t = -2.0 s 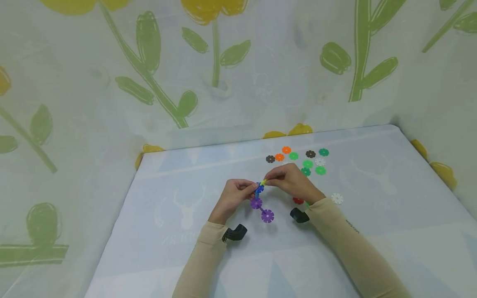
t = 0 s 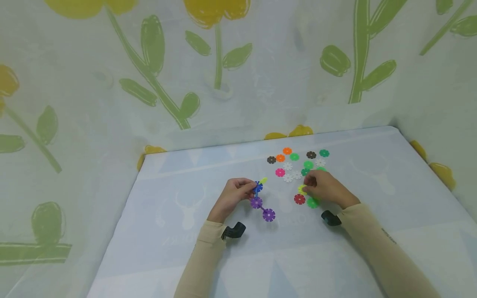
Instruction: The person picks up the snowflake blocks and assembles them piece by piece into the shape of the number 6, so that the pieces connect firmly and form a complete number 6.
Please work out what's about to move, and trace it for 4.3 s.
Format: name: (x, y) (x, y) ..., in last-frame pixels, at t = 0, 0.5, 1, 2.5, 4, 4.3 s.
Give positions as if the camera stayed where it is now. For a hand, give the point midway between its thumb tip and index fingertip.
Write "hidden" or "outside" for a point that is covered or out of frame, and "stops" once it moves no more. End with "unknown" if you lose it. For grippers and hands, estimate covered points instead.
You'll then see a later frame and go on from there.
yellow snowflake block: (264, 180) (264, 180) (265, 180) (264, 185) (255, 195) (254, 195)
yellow snowflake block: (302, 190) (285, 174) (273, 175) (268, 180) (258, 188) (258, 188)
right hand: (302, 189) (286, 173) (273, 173) (268, 177) (317, 193) (318, 197)

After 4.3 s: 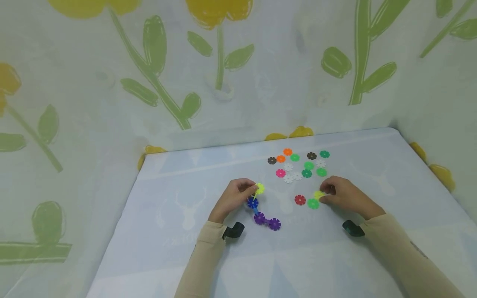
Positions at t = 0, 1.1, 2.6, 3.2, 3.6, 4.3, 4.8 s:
yellow snowflake block: (255, 195) (254, 197) (255, 200) (255, 207) stops
yellow snowflake block: (259, 189) (258, 190) (259, 193) (257, 199) stops
yellow snowflake block: (319, 195) (270, 180) (263, 189) stops
light green snowflake block: (321, 172) (321, 172) (321, 172) (321, 172) (321, 172) (322, 171) (301, 171)
right hand: (319, 198) (271, 181) (265, 191) (272, 182) (316, 162) (323, 172) (301, 169)

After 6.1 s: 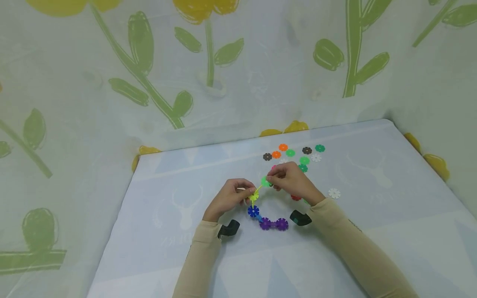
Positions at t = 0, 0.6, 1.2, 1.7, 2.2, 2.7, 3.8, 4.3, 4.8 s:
yellow snowflake block: (253, 204) (254, 204) (255, 204) (253, 211) (253, 213) (252, 213) (253, 216) (255, 215) (258, 213)
yellow snowflake block: (254, 196) (254, 196) (255, 196) (252, 202) (250, 204) stops
light green snowflake block: (266, 182) (265, 183) (265, 185) (260, 190) (259, 190) stops
light green snowflake block: (304, 161) (304, 161) (304, 161) (304, 161) (304, 161) (304, 161) (281, 168) (265, 181) (261, 185)
right hand: (265, 180) (264, 182) (264, 183) (257, 187) (296, 157) (307, 159) (280, 167) (265, 182) (263, 186)

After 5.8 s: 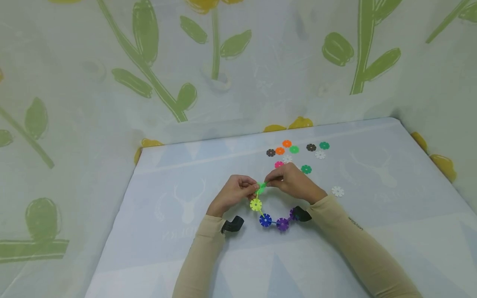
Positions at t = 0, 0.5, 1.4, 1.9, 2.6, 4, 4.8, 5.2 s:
yellow snowflake block: (256, 204) (252, 205) (252, 205) (251, 204) (250, 205) (253, 206) (256, 212) (254, 216)
light green snowflake block: (260, 190) (257, 189) (256, 190) (255, 189) (254, 190) (256, 190) (253, 196) (249, 199)
light green snowflake block: (312, 197) (312, 197) (312, 196) (300, 183) (273, 172) (267, 178) (263, 183) (259, 188)
right hand: (264, 186) (280, 169) (311, 200) (299, 181) (273, 170) (266, 177) (261, 181) (258, 183)

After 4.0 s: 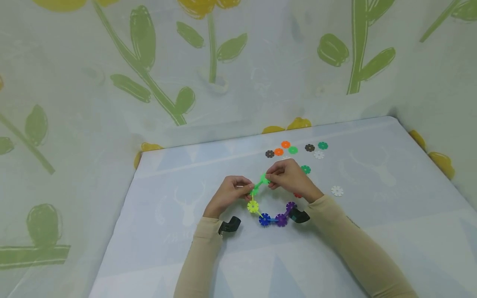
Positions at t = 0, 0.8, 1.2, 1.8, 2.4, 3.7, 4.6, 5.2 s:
yellow snowflake block: (259, 214) (262, 220) (260, 223) (259, 224) (260, 224) (270, 224) stops
yellow snowflake block: (253, 207) (255, 213) (253, 217) (253, 218) (253, 218) (262, 220) stops
light green snowflake block: (255, 191) (252, 197) (249, 200) (249, 201) (249, 202) (254, 205) stops
light green snowflake block: (259, 185) (256, 190) hidden hidden hidden (255, 197) stops
light green snowflake block: (265, 179) (261, 184) (258, 189) (257, 189) (257, 188) (259, 190) stops
dark green snowflake block: (306, 169) (306, 169) (306, 169) (306, 169) (304, 170) (279, 173) (265, 185) (263, 189)
right hand: (265, 178) (260, 182) (257, 184) (302, 157) (306, 170) (279, 173) (267, 187) (265, 190)

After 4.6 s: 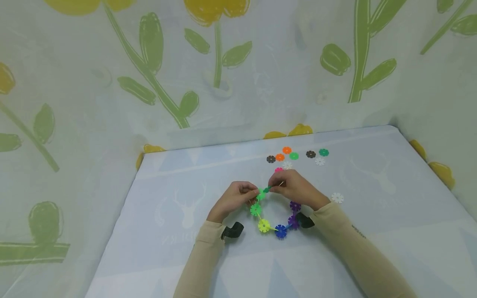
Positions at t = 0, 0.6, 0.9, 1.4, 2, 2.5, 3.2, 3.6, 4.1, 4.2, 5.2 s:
dark green snowflake block: (323, 152) (323, 152) (323, 152) (323, 152) (323, 152) (324, 153) (304, 156) (290, 164) (276, 179) (274, 180) (271, 186)
right hand: (268, 191) (266, 194) (265, 193) (296, 158) (328, 147) (326, 154) (305, 154) (290, 161) (274, 177) (274, 178) (269, 185)

